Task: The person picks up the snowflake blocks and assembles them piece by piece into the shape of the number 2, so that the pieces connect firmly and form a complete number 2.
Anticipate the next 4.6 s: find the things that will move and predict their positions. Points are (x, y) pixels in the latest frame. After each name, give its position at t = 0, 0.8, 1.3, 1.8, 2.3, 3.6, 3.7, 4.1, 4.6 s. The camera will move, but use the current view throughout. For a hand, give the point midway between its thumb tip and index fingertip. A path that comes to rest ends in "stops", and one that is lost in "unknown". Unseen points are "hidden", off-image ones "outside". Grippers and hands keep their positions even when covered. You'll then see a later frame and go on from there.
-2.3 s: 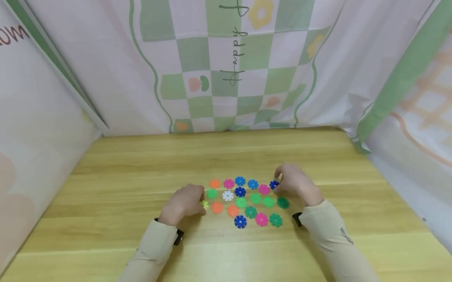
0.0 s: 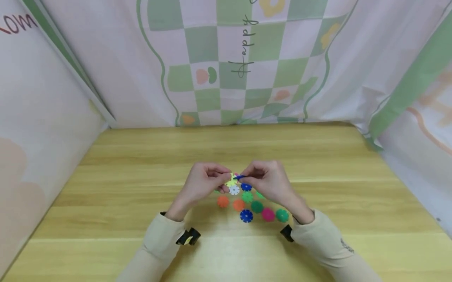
light green snowflake block: (275, 198) (275, 198) (275, 198) (274, 196) (264, 186) (250, 179) stops
right hand: (250, 180) (251, 176) (280, 188) (283, 198) (275, 183) (262, 176) stops

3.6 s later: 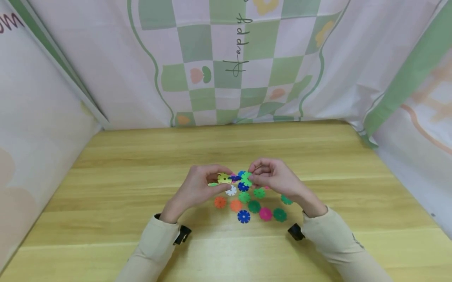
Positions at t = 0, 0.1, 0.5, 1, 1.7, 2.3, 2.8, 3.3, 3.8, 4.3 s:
yellow snowflake block: (224, 179) (224, 179) (225, 180) (224, 181) (224, 183) (225, 200) (218, 196) stops
dark blue snowflake block: (234, 179) (234, 178) (235, 179) (235, 179) (235, 185) (235, 188) (225, 181) hidden hidden hidden
light green snowflake block: (246, 179) (246, 179) (245, 180) (244, 179) (241, 183) (239, 184) (230, 177) stops
dark green snowflake block: (254, 206) (254, 206) (254, 206) (254, 206) (254, 206) (254, 206) (254, 206) (252, 207) (249, 199) (242, 184)
right hand: (259, 176) (259, 176) (258, 177) (256, 176) (254, 180) (250, 180) (258, 197) (263, 209) (260, 195) (254, 180)

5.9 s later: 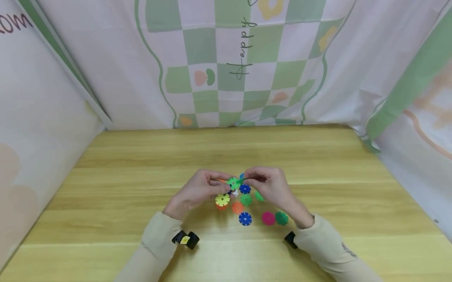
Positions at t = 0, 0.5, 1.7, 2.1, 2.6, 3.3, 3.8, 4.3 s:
yellow snowflake block: (222, 200) (223, 201) (211, 207) stops
dark blue snowflake block: (230, 192) (231, 193) (216, 197) stops
light green snowflake block: (234, 183) (234, 183) (223, 194) stops
dark green snowflake block: (242, 181) (242, 180) (232, 186) (233, 187) (233, 187) hidden hidden hidden
light green snowflake block: (259, 197) (259, 197) (259, 197) (260, 194) (260, 198) (243, 186) (240, 187) (240, 189)
right hand: (253, 180) (253, 180) (261, 189) (266, 197) (271, 194) (256, 182) stops

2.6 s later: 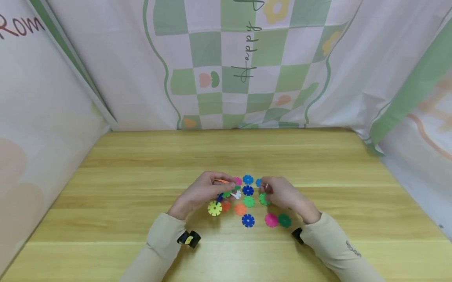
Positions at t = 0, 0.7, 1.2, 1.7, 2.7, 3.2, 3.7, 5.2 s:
yellow snowflake block: (215, 208) (214, 208) (215, 208) (215, 211) (223, 216) (220, 215) (222, 217) (222, 223)
dark blue snowflake block: (220, 198) (219, 198) (219, 199) (219, 201) (226, 206) (224, 205) (227, 206) (222, 211)
light green snowflake block: (227, 194) (226, 195) (226, 195) (226, 197) (233, 200) (231, 200) (233, 202) (223, 200)
light green snowflake block: (263, 199) (246, 187) (244, 188) (243, 190) (248, 191) (251, 189) (250, 192) (237, 187)
right hand: (273, 196) (259, 184) (256, 184) (257, 186) (261, 185) (262, 184) (262, 186) (270, 207)

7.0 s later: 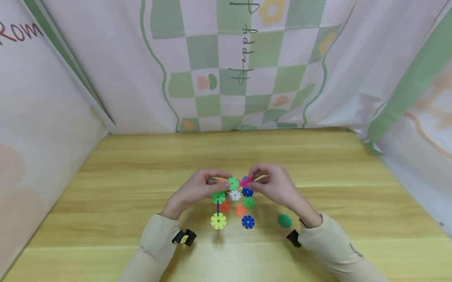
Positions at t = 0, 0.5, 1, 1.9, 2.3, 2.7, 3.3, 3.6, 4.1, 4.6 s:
yellow snowflake block: (218, 221) (218, 221) (216, 219) (218, 221) (220, 221) (219, 218) (220, 218) (231, 223) (234, 228) (226, 227)
dark blue snowflake block: (218, 208) (218, 208) (216, 207) (218, 209) (220, 209) (219, 206) (219, 206) (227, 212) (228, 219) (220, 216)
light green snowflake block: (218, 197) (218, 197) (216, 196) (218, 199) (220, 199) (218, 195) (218, 194) (223, 201) (223, 208) (215, 204)
light green snowflake block: (232, 184) (233, 184) (231, 183) (233, 184) (233, 183) (232, 181) (231, 180) (231, 183) (229, 193) (223, 188)
pink snowflake block: (246, 183) (242, 184) (241, 182) (239, 182) (240, 183) (242, 180) (241, 179) (239, 181) (239, 183) (234, 182)
right hand: (257, 183) (253, 185) (253, 185) (251, 184) (251, 182) (252, 180) (253, 178) (252, 180) (250, 184) (256, 209)

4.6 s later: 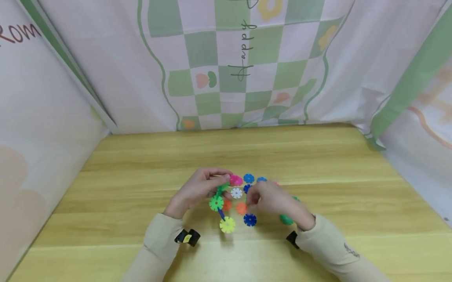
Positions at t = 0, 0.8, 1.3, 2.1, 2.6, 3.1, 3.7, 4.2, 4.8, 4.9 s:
yellow snowflake block: (227, 225) (226, 226) (226, 228) (226, 230) (225, 230) (233, 230) (227, 235) (219, 236) stops
dark blue snowflake block: (221, 214) (220, 215) (220, 216) (222, 221) (222, 220) (227, 222) (221, 227) (213, 225) stops
light green snowflake block: (216, 203) (215, 204) (216, 205) (218, 209) (218, 209) (222, 211) (215, 215) (208, 211) stops
dark green snowflake block: (219, 193) (219, 194) (218, 195) (222, 200) hidden hidden (217, 205) hidden hidden hidden
light green snowflake block: (224, 186) (223, 188) (223, 189) (226, 195) (227, 195) (227, 196) (221, 196) (215, 194) stops
pink snowflake block: (234, 180) (234, 181) (235, 182) (237, 183) (238, 182) (237, 183) (231, 185) (226, 187) stops
dark blue snowflake block: (250, 219) (249, 219) (252, 190) (245, 184) (244, 186) (244, 182) (239, 184) (233, 184) stops
right hand: (257, 207) (257, 221) (260, 190) (255, 181) (254, 182) (255, 177) (253, 179) (260, 200) stops

